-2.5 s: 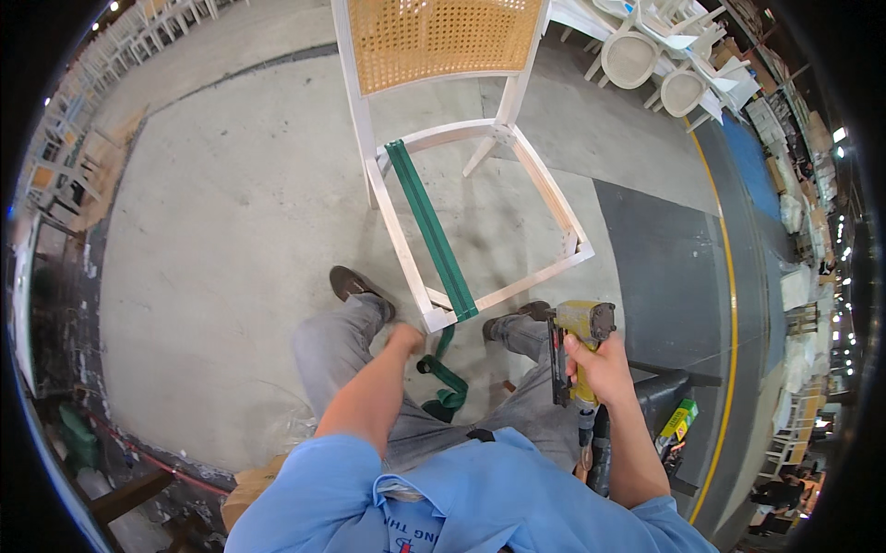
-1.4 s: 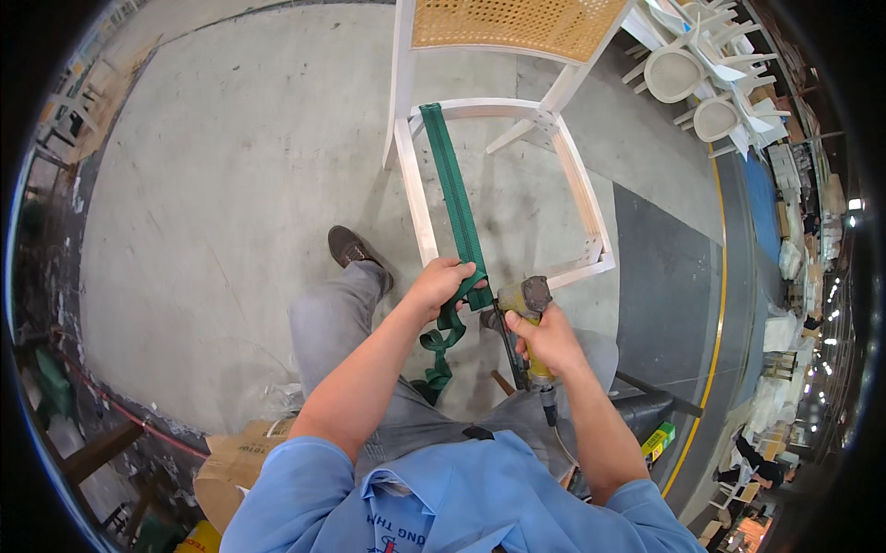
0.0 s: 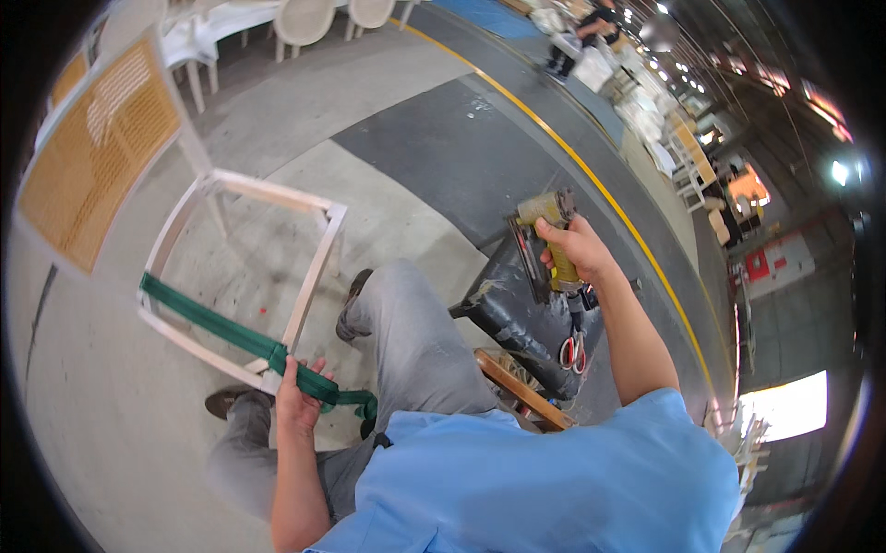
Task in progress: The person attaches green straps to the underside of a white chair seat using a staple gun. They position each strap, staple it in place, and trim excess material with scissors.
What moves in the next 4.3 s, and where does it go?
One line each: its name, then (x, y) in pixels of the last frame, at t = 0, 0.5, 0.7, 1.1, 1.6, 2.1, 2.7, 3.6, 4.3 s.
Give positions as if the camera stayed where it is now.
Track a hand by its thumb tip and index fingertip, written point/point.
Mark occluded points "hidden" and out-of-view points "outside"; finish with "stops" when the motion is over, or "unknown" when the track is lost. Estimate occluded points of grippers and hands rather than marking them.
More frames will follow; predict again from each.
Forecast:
yellow pneumatic staple gun: (550, 238) (542, 301) stops
red-handled scissors: (573, 346) (570, 350) (569, 352) (577, 354) (404, 318) (303, 374) (300, 342) (569, 348) (577, 338)
long green webbing strap: (321, 387) (309, 367) (296, 394) (302, 420) (273, 425) (274, 425) (268, 417) (320, 377) (300, 334)
left hand: (289, 355)/(307, 357) (260, 348)/(276, 345) (254, 371)/(273, 366) (260, 398)/(276, 392) (240, 404)/(251, 399) (243, 405)/(251, 400) (244, 409)/(248, 396) (323, 391)/(313, 389) (296, 342)/(299, 332)
right hand: (533, 224)/(531, 229) (523, 290)/(527, 300) (564, 329)/(572, 332) (572, 359)/(578, 354) (418, 334)/(406, 300) (320, 376)/(298, 363) (315, 351)/(299, 333) (567, 336)/(575, 327) (325, 341)/(316, 340)

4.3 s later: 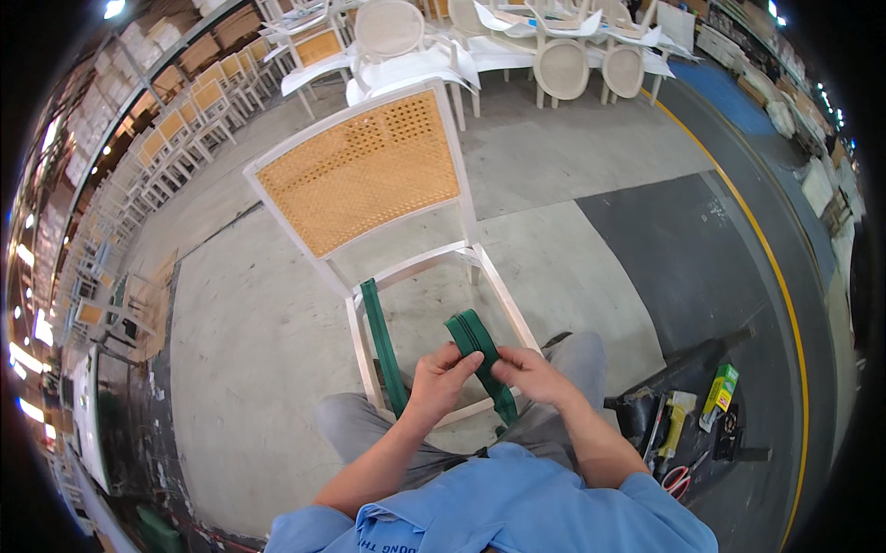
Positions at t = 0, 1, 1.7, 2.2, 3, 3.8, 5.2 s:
yellow pneumatic staple gun: (673, 424) (673, 424) (673, 424) (673, 424) (673, 424) (673, 424) (466, 243)
long green webbing strap: (480, 353) (481, 378) (488, 337) (490, 336) (492, 328) (477, 340) (499, 329)
left hand: (475, 356)/(480, 351) (468, 363)/(470, 363) (456, 288)/(453, 288) (453, 253)/(449, 256) (458, 266)/(457, 251) (444, 267)/(448, 249) (459, 275)/(463, 251)
right hand: (495, 367)/(490, 363) (489, 361)/(487, 351) (498, 376)/(494, 352) (483, 289)/(484, 271) (469, 268)/(465, 252) (688, 361)/(686, 362) (461, 238)/(471, 243)

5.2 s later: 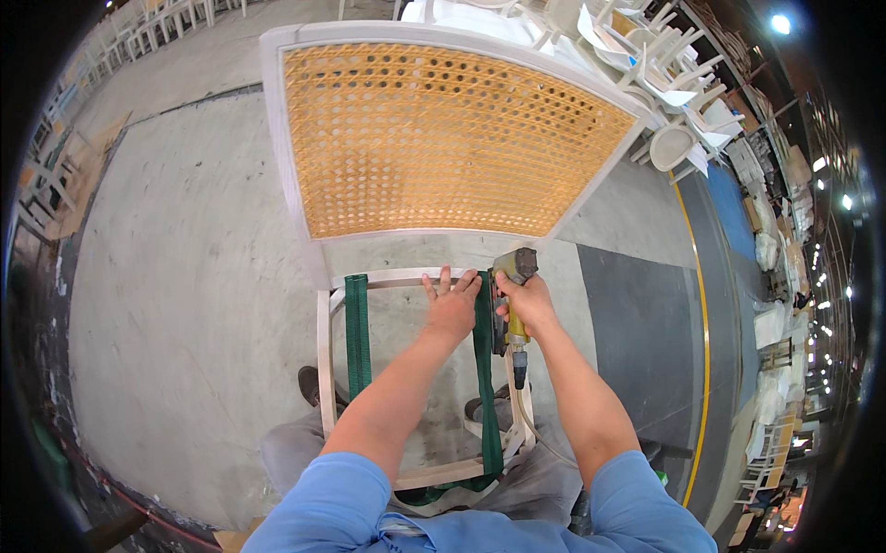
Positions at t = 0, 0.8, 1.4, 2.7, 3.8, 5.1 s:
yellow pneumatic staple gun: (514, 293) (504, 292) (496, 291) (610, 447) (600, 471) (572, 443)
long green webbing strap: (486, 380) (486, 374) (487, 373) (480, 340) stops
strip of metal staples: hidden hidden hidden hidden (625, 507) (628, 485)
left hand: (464, 304)/(478, 277) (465, 303)/(471, 278) (475, 316)/(470, 317) (562, 429)/(575, 435) (589, 466)/(588, 455) (559, 448)/(561, 428)
right hand: (498, 273)/(502, 280) (487, 272)/(492, 279) (479, 275)/(484, 283) (642, 425)/(603, 415) (623, 509)/(623, 512) (616, 500)/(620, 495)

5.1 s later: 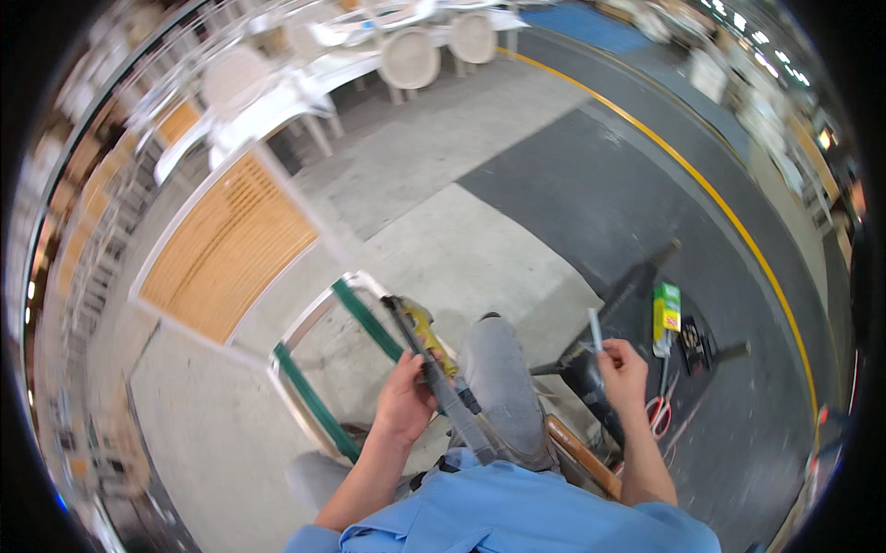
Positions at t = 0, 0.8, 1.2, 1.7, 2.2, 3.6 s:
yellow pneumatic staple gun: (426, 348) (361, 376) (382, 370) (383, 340) (363, 337) (326, 294)
long green webbing strap: (368, 321) (368, 321) (368, 321) (368, 321) (368, 321) (399, 339)
strip of metal staples: (597, 332) (385, 366) hidden hidden hidden hidden
left hand: (412, 360)/(420, 342) (425, 386)/(414, 365) (423, 384)/(424, 363) (416, 378)/(411, 366) (378, 351)/(394, 344) (404, 340)/(408, 349)
right hand: (596, 356)/(599, 347) (392, 369)/(393, 359) (419, 328)/(403, 365) (407, 296)/(406, 324) (386, 312)/(391, 324) (331, 287)/(344, 286)

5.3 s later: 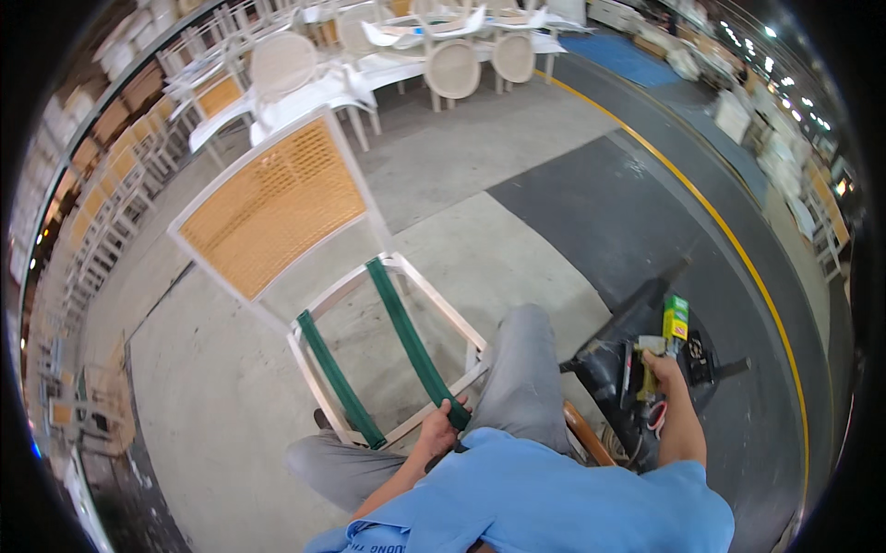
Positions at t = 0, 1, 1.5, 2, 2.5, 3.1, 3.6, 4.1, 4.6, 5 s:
long green webbing strap: (411, 343) (417, 328) (422, 311) (417, 311) (413, 316) (416, 313) (406, 325) (401, 339) (429, 305) (427, 305)
left hand: (441, 397)/(457, 397) (475, 395)/(485, 396) (455, 371)/(436, 368) (467, 369)/(443, 370) (472, 366)/(448, 373) (469, 367)/(443, 376) (465, 375)/(445, 381) (470, 388)/(454, 383) (469, 376)/(451, 366) (460, 357)/(467, 361)
right hand: (633, 349)/(634, 353) (445, 370)/(450, 385) (458, 386)/(468, 393) (487, 389)/(482, 387) (474, 375)/(481, 375) (474, 362)/(464, 363) (474, 368)/(467, 370) (474, 370)/(468, 373) (459, 376)/(459, 383) (461, 389)/(467, 395)

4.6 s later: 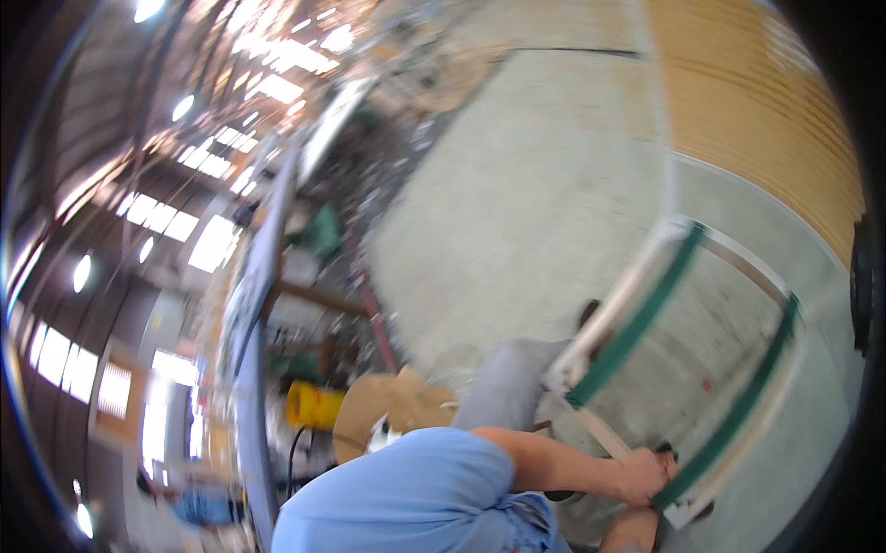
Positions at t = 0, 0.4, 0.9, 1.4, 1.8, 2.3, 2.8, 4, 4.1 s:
yellow pneumatic staple gun: outside outside outside outside outside outside outside (669, 546) (667, 546)
left hand: (643, 495)/(661, 467) (669, 482)/(665, 485) (677, 472)/(671, 471) (686, 478)/(681, 476) (675, 476)/(674, 475) (698, 469)/(696, 475) (713, 458)/(710, 459) (712, 476)/(703, 480) (713, 476)/(704, 480)
right hand: (657, 451)/(649, 451) (641, 455)/(635, 461) (631, 461)/(625, 468) (633, 476)/(628, 484) (637, 512)/(627, 520) outside outside (666, 525)/(669, 531) (665, 525)/(668, 532)

